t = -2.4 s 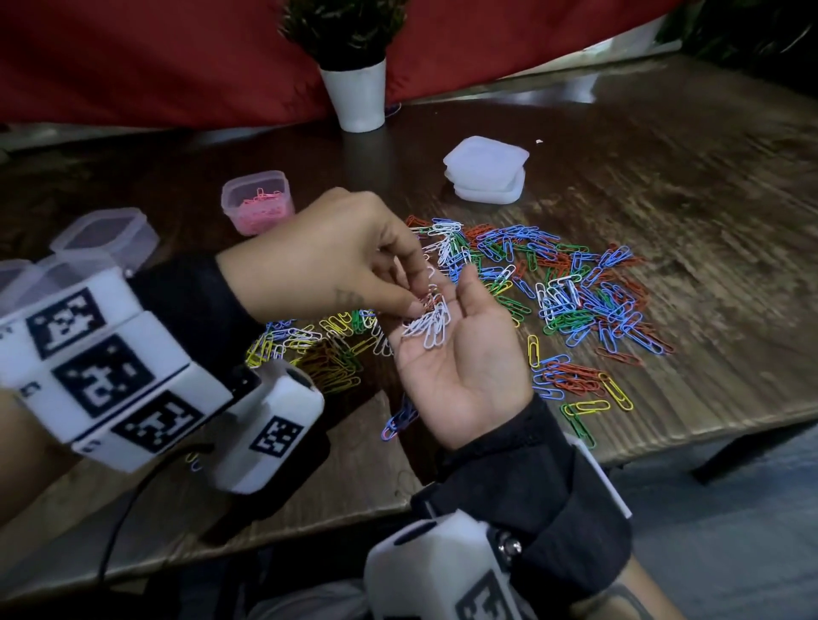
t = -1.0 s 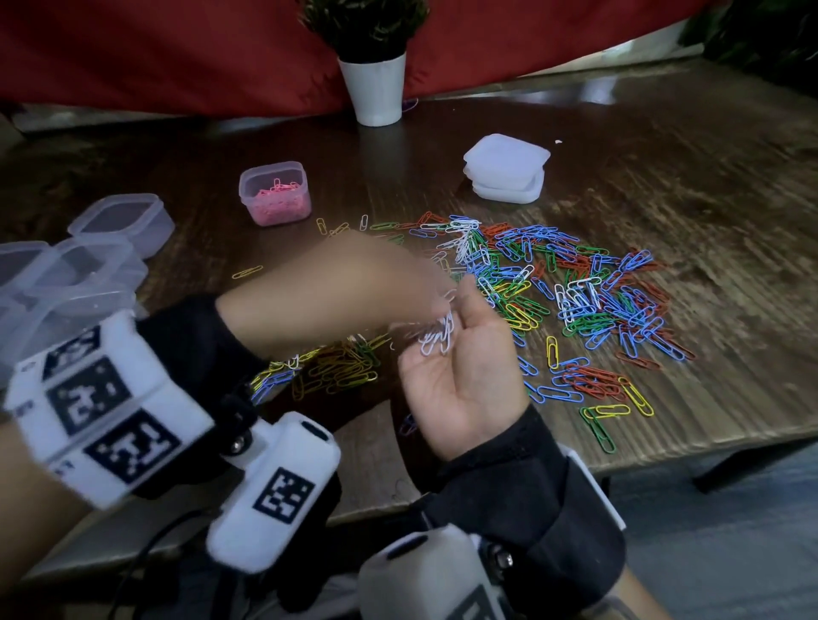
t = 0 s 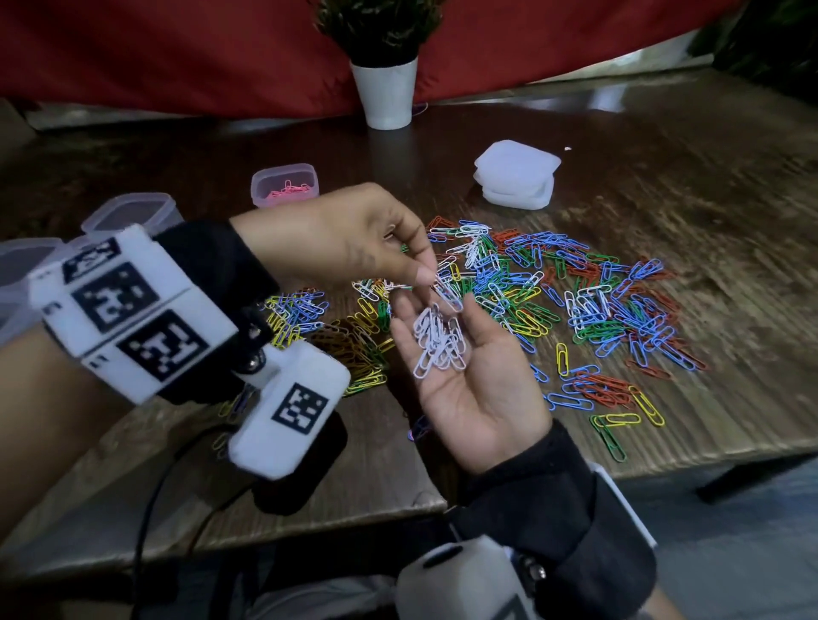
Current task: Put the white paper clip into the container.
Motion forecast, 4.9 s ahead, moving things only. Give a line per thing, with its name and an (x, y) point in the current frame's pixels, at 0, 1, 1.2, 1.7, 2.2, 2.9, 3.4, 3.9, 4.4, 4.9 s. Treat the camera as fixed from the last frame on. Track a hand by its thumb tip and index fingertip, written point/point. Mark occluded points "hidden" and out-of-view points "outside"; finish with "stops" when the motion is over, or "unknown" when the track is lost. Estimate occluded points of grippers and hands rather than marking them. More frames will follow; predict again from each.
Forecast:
bunch of white paper clips: (438, 343) (441, 335) (453, 341) (449, 322) (461, 332) (557, 339) (555, 339) (565, 345) (566, 346) (543, 352)
white paper clip: hidden (434, 267) (395, 236) (442, 324) hidden hidden hidden hidden hidden hidden
few white paper clips: hidden hidden (412, 339) (412, 339) (412, 339) (412, 339) (416, 341) (420, 343) (424, 351) (420, 317)
left hand: (446, 291)/(434, 291) (417, 264)/(413, 281) (381, 235)/(377, 239) (448, 339)/(430, 345) (487, 281)/(467, 318) (428, 318)/(428, 297) (441, 354)/(396, 331) (417, 346)/(418, 335) (419, 359)/(423, 346) (432, 320)/(420, 320)
right hand: (455, 289)/(418, 282) (490, 279)/(437, 296) (475, 288)/(450, 310) (468, 277)/(439, 294) (453, 280)/(429, 277) (555, 287)/(558, 309) (554, 288)/(553, 308) (574, 289)/(565, 309) (567, 293)/(566, 315) (544, 301)/(541, 319)

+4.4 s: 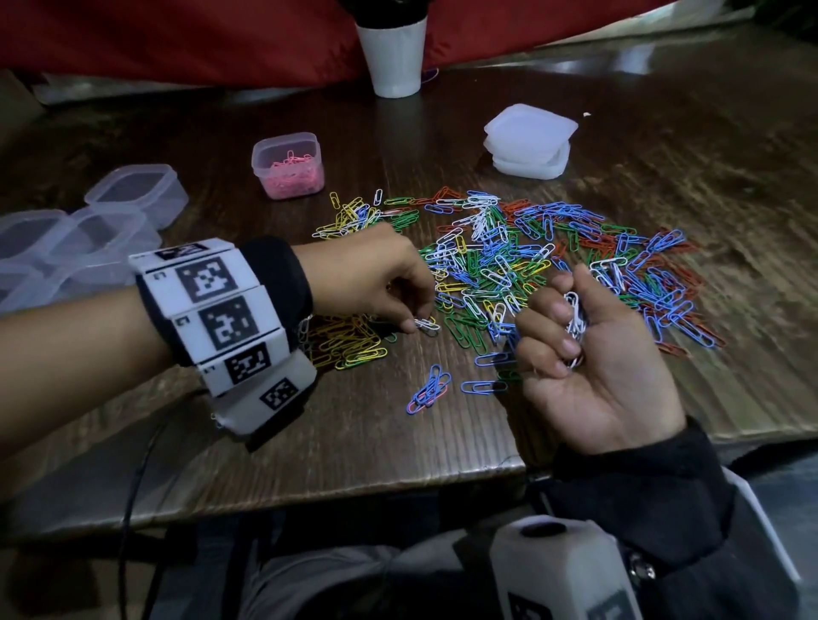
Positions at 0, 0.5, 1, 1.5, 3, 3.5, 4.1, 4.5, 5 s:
bunch of white paper clips: (574, 320) (548, 326) (479, 332) (554, 314) (243, 248) (122, 267) (117, 321) stops
clear plastic container: (83, 281) (83, 281) (83, 281) (83, 281) (57, 313) (97, 345) (138, 332) (118, 324) (98, 310)
few white paper clips: (426, 325) (422, 288) (482, 296) hidden hidden hidden hidden hidden hidden
left hand: (420, 333)/(425, 320) (434, 292)/(422, 292) (473, 303)/(459, 320) (398, 305)/(379, 297) (111, 292)/(40, 247) (132, 387)/(130, 268) (145, 384)/(128, 293) (198, 379)/(175, 265) (251, 360)/(262, 338)
right hand: (577, 262)/(575, 285) (552, 271)/(548, 290) (476, 267)/(436, 248) (568, 245)/(558, 275) (250, 232)/(264, 247) (116, 274)/(84, 281) (213, 206)/(196, 214) (342, 285)/(334, 289) (321, 295)/(316, 283)

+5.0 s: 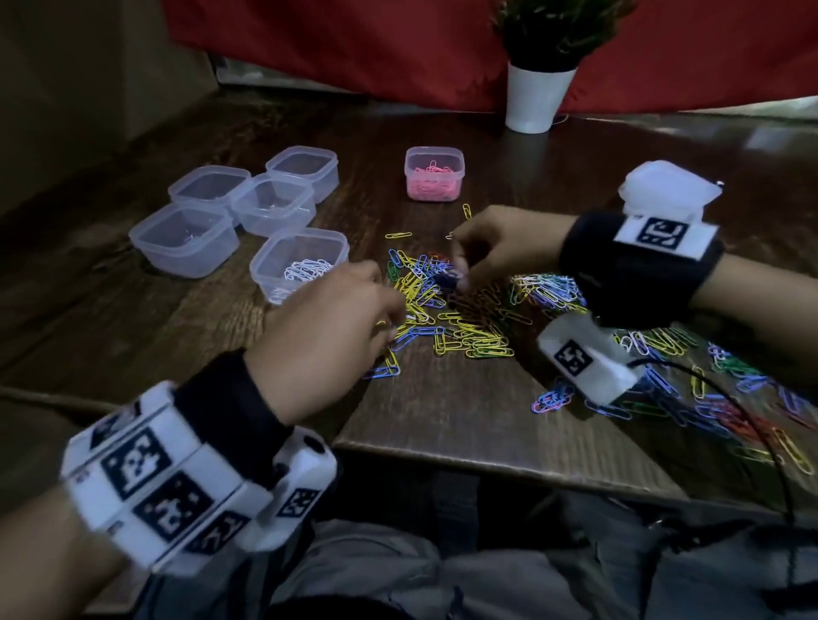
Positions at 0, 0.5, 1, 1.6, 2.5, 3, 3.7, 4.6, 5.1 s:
left hand: (403, 328)/(411, 313) (406, 312)/(417, 303) (407, 320)/(414, 312) (427, 278)/(411, 287) (435, 256)/(427, 271) (405, 286)/(411, 285) (406, 280)/(405, 277) (405, 234)/(400, 239) (405, 278)/(416, 269)
right hand: (458, 290)/(464, 278) (502, 272)/(493, 282) (452, 299)/(467, 288) (466, 272)/(466, 273) (489, 239)/(496, 257) (434, 294)/(432, 286) (539, 226)/(564, 236) (450, 246)/(478, 273) (443, 270)/(436, 262)

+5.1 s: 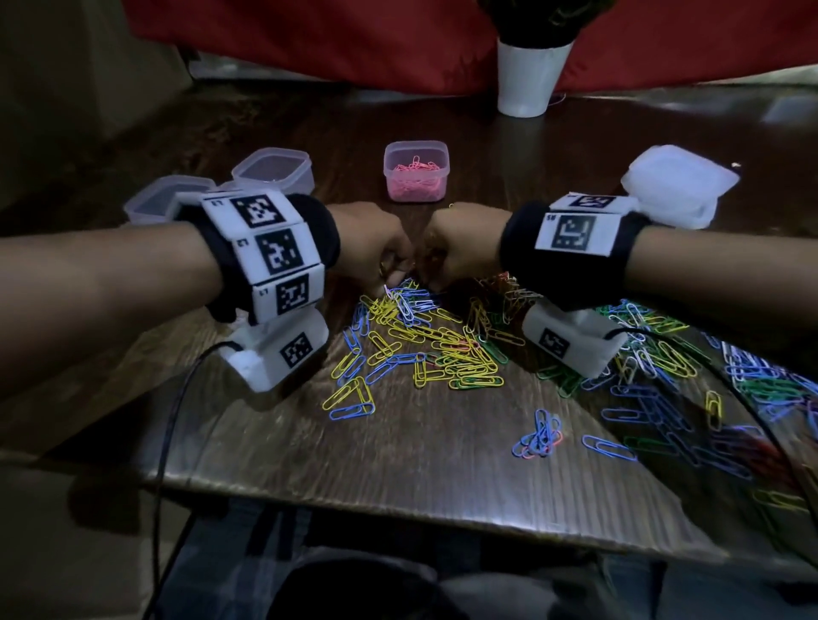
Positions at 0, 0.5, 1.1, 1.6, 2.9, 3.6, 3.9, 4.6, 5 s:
bunch of white paper clips: hidden hidden hidden hidden hidden (386, 195) (338, 171) hidden hidden
left hand: (384, 294)/(396, 284) (406, 238)/(369, 256) (396, 254)/(404, 260) (434, 300)/(429, 288) (402, 294)/(398, 289) (383, 187)/(371, 204) (350, 142)/(325, 153) (431, 301)/(407, 286) (423, 274)/(412, 276)
right hand: (426, 283)/(419, 273) (436, 287)/(434, 279) (451, 289)/(459, 277) (476, 231)/(466, 237) (467, 307)/(469, 303) (410, 301)/(400, 292) (409, 315)/(413, 307) (480, 265)/(476, 270) (484, 248)/(473, 255)

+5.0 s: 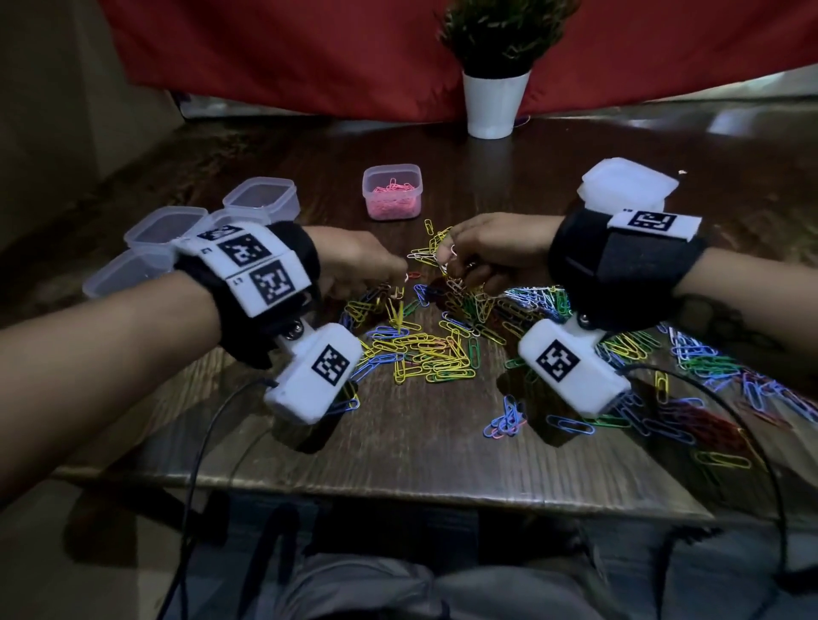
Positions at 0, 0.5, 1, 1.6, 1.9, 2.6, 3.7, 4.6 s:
bunch of white paper clips: hidden (369, 269) (397, 288) (392, 275) (394, 283) (401, 287) (246, 241) hidden
blue paper clip: hidden (399, 265) (368, 266) (333, 266) stops
left hand: (401, 282)/(390, 284) (389, 247)/(386, 257) (387, 264)/(411, 258) (397, 250)/(440, 242) (367, 231)/(438, 244) (368, 243)/(437, 252) (285, 209)/(261, 211) (334, 336)/(312, 329)
right hand: (452, 256)/(442, 262) (394, 247)/(405, 250) (380, 232)/(380, 244) (407, 234)/(394, 233) (396, 269)/(400, 261) (388, 268)/(388, 265) (409, 235)/(427, 235) (422, 312)/(402, 306)

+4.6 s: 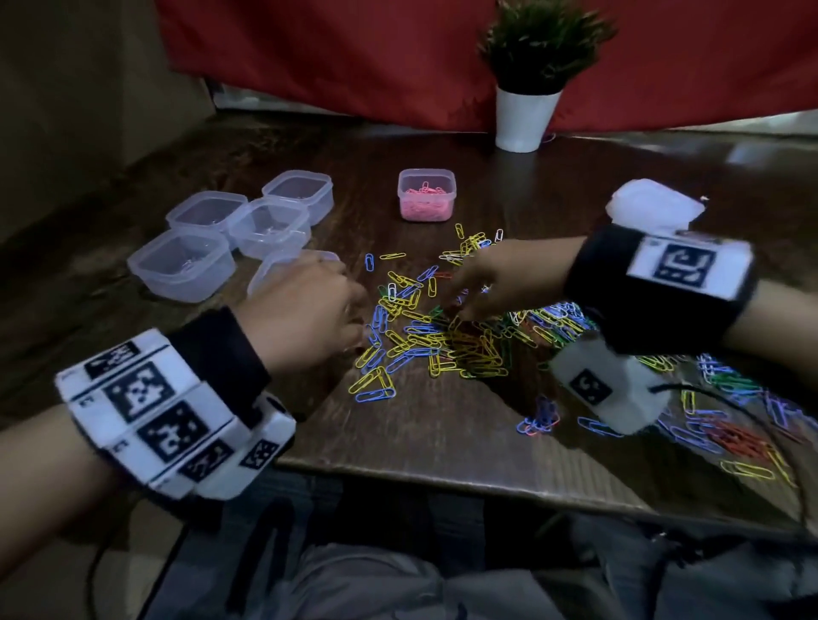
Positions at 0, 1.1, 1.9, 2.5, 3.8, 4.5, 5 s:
clear plastic container: (288, 268) (321, 284) (331, 257) stops
few white paper clips: hidden hidden (538, 279) (567, 284) (700, 415) (649, 374) (631, 344)
white paper clip: hidden hidden hidden hidden hidden (604, 279) (626, 301)
left hand: (373, 326)/(349, 319) (313, 302)/(328, 292) (496, 291)/(489, 280) (541, 265)/(540, 263) (552, 277)/(537, 272) (604, 296)/(596, 297) (626, 306)/(620, 305)
right hand: (459, 310)/(437, 304) (574, 272)/(551, 270) (528, 284)/(545, 291) (550, 265)/(565, 268) (707, 322)/(716, 355) (658, 323)/(658, 326) (665, 303)/(642, 296)

